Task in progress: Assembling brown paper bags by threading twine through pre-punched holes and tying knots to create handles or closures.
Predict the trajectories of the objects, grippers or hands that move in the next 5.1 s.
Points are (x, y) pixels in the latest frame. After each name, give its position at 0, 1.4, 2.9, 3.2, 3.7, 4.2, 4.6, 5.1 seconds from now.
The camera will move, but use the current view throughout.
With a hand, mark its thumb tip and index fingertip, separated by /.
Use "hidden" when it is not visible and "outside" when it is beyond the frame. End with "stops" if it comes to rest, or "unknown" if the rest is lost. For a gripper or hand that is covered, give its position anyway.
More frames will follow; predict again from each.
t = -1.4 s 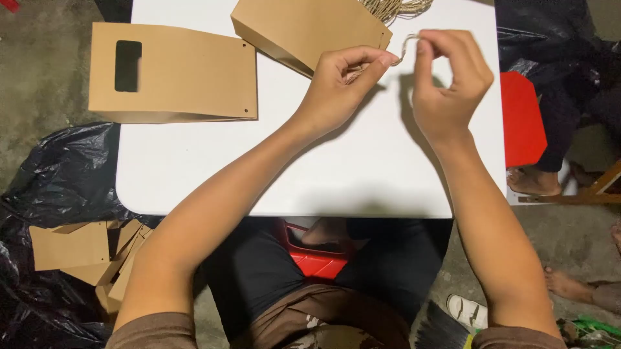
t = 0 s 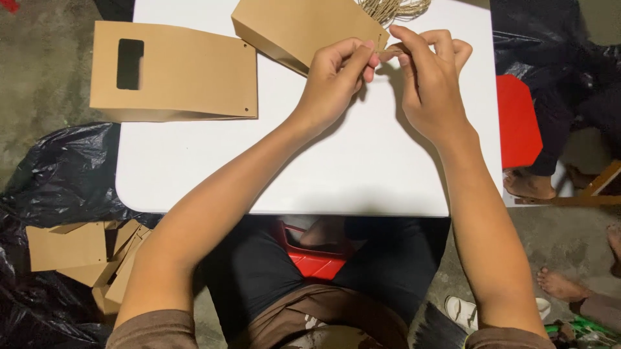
piece of twine: (383, 54) (380, 43) (382, 55) (380, 59) (392, 60) (395, 62) (390, 69) (395, 74)
left hand: (371, 43)/(374, 70) (361, 34)/(368, 58) (377, 53)/(377, 72) (390, 62)/(384, 69) (389, 64)/(396, 45) (390, 63)/(395, 48) (383, 65)/(386, 68) (384, 59)/(393, 58)
right hand: (405, 53)/(392, 30) (409, 52)/(391, 49) (385, 57)/(380, 54) (392, 54)/(389, 54) (399, 53)/(393, 54) (402, 52)/(394, 52) (396, 53)/(390, 55) (399, 58)/(391, 58)

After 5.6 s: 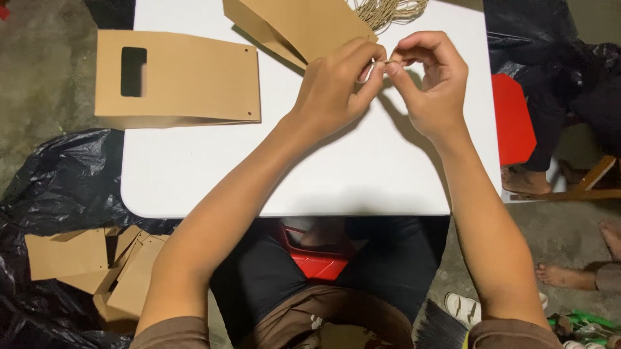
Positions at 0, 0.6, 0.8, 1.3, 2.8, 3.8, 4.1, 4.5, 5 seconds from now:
piece of twine: (385, 63) (386, 66) (384, 66) (378, 76) (387, 64) (392, 72) (388, 71) (388, 63) (390, 62)
left hand: (381, 67)/(380, 68) (381, 65)/(388, 71) (380, 63)/(384, 75) (371, 72)/(374, 87) (388, 77)/(394, 52) (392, 79)/(384, 85) (392, 82)/(395, 68) (386, 73)/(388, 77) (390, 75)/(399, 72)
right hand: (388, 60)/(402, 47) (391, 68)/(387, 60) (382, 64)/(385, 60) (385, 70)/(386, 74) (411, 54)/(409, 61) (413, 57)/(410, 69) (415, 54)/(412, 65) (389, 69)/(428, 11) (402, 61)/(387, 70)

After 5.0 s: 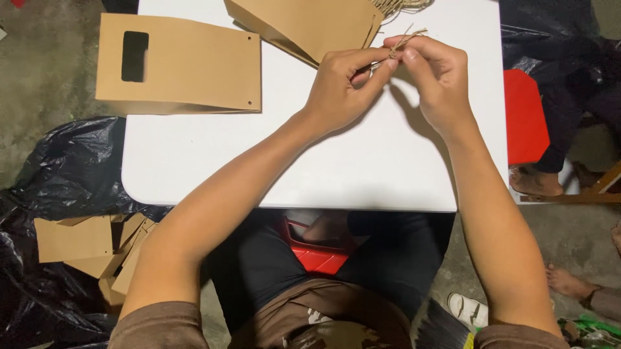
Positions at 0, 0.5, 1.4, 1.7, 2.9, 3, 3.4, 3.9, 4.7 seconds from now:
brown paper bag: (304, 22) (304, 22) (296, 20) (303, 16) (323, 19) (325, 34) stops
piece of twine: (393, 51) (389, 62) (399, 55) (406, 58) (397, 103) (402, 105) (415, 101) (409, 104) (411, 98)
left hand: (393, 64)/(402, 61) (378, 64)/(385, 90) (361, 49)/(374, 33) (372, 48)/(378, 40) (390, 94)/(418, 69) (390, 111)/(418, 89) (412, 106)/(418, 103) (409, 106)/(415, 110) (408, 100)/(411, 101)
right hand: (406, 50)/(390, 60) (404, 53)/(418, 7) (438, 46)/(435, 41) (449, 56)/(450, 45) (418, 100)/(416, 98) (432, 93)/(433, 87) (431, 99)/(436, 96) (424, 100)/(429, 100) (409, 109)/(425, 92)

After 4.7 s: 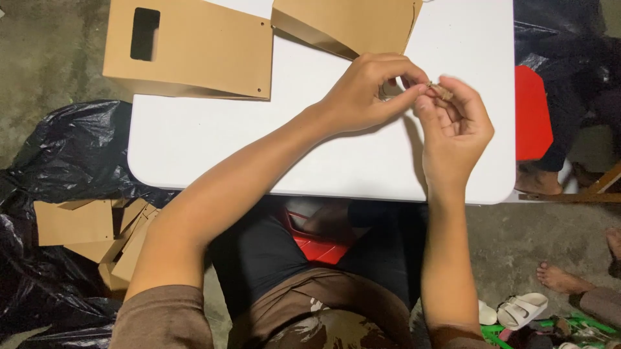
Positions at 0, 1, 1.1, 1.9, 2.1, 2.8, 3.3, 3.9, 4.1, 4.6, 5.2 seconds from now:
brown paper bag: (347, 23) (334, 16) (334, 21) (357, 13) (351, 11) (347, 1) (350, 3) outside outside (410, 10) (401, 11)
piece of twine: (427, 86) (403, 96) (404, 98) (421, 86) (422, 79) (421, 83) (453, 41) (464, 18) (485, 10) (458, 108) (470, 25)
left hand: (424, 88)/(427, 90) (387, 72)/(393, 39) (382, 64)/(396, 41) (397, 23)/(420, 25) (403, 12)/(428, 7) (399, 6)/(413, 7) (411, 19)/(429, 16) (413, 39)/(435, 33) (418, 29)/(438, 24) (446, 79)/(470, 64) (412, 51)/(432, 35)
right hand: (423, 98)/(440, 81) (417, 31)/(419, 54) (420, 22)/(419, 46) outside/(469, 3) (514, 10)/outside (448, 119)/(445, 124) (452, 16)/(479, 47) outside outside (420, 125)/(456, 119) outside

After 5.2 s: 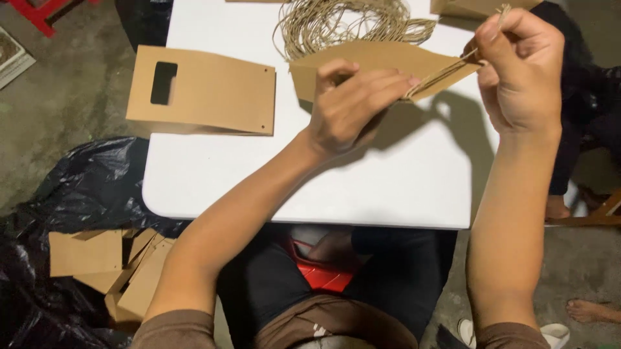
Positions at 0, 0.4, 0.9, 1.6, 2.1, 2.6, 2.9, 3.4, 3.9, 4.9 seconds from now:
brown paper bag: (378, 70) (397, 75) (369, 71) (365, 81) (344, 103) (329, 105) (330, 103) (338, 105) (341, 104) (358, 87)
piece of twine: (446, 72) (428, 27) (390, 19) (386, 37) (354, 61) (325, 48) (325, 49) (348, 57) (358, 52) (374, 53)
left hand: (395, 97)/(410, 84) (358, 64)/(348, 31) (325, 26)/(329, 19) (324, 26)/(327, 31) (334, 32)/(340, 29) (324, 25)/(330, 10) (325, 27)/(328, 10) (321, 58)/(347, 14) (363, 104)/(367, 10) (391, 93)/(363, 6)
right hand: (483, 26)/(483, 33) (473, 29)/(467, 33) (429, 19)/(425, 24) (419, 43)/(420, 32) (356, 79)/(377, 66) (336, 51)/(328, 41) (337, 52)/(333, 42) (369, 58)/(361, 48) (371, 65)/(369, 52) (403, 65)/(397, 58)

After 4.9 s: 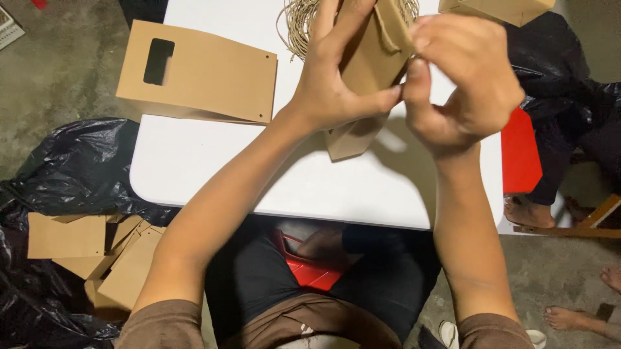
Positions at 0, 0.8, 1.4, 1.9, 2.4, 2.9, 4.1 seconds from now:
brown paper bag: (369, 78) (349, 94) (322, 143) (326, 164) (325, 164) (326, 166) (321, 170)
piece of twine: (393, 39) (369, 13) (357, 51) (347, 75) (348, 76) (346, 78) (343, 81)
left hand: (402, 86)/outside (327, 53)/(340, 21) (383, 47)/(382, 13) (375, 39)/(375, 42) (370, 35)/(371, 41) (369, 42)/(370, 49) (365, 37)/(366, 48)
right hand: (423, 54)/(417, 46) outside (390, 26)/(383, 28) (377, 37)/(371, 34) (371, 41)/(371, 43) (372, 51)/(372, 54) (370, 45)/(372, 52)

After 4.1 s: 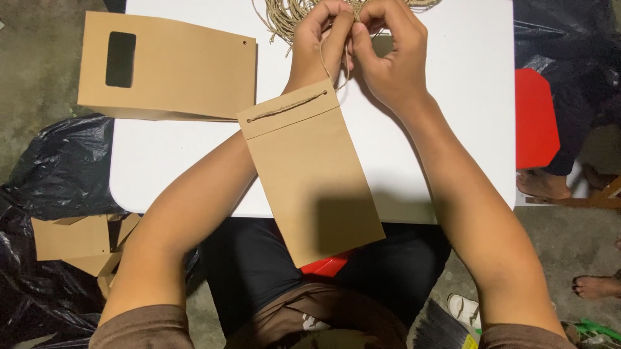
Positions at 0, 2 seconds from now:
brown paper bag: (312, 171) (333, 126)
left hand: (352, 12)/(354, 25) (355, 21)/(361, 61)

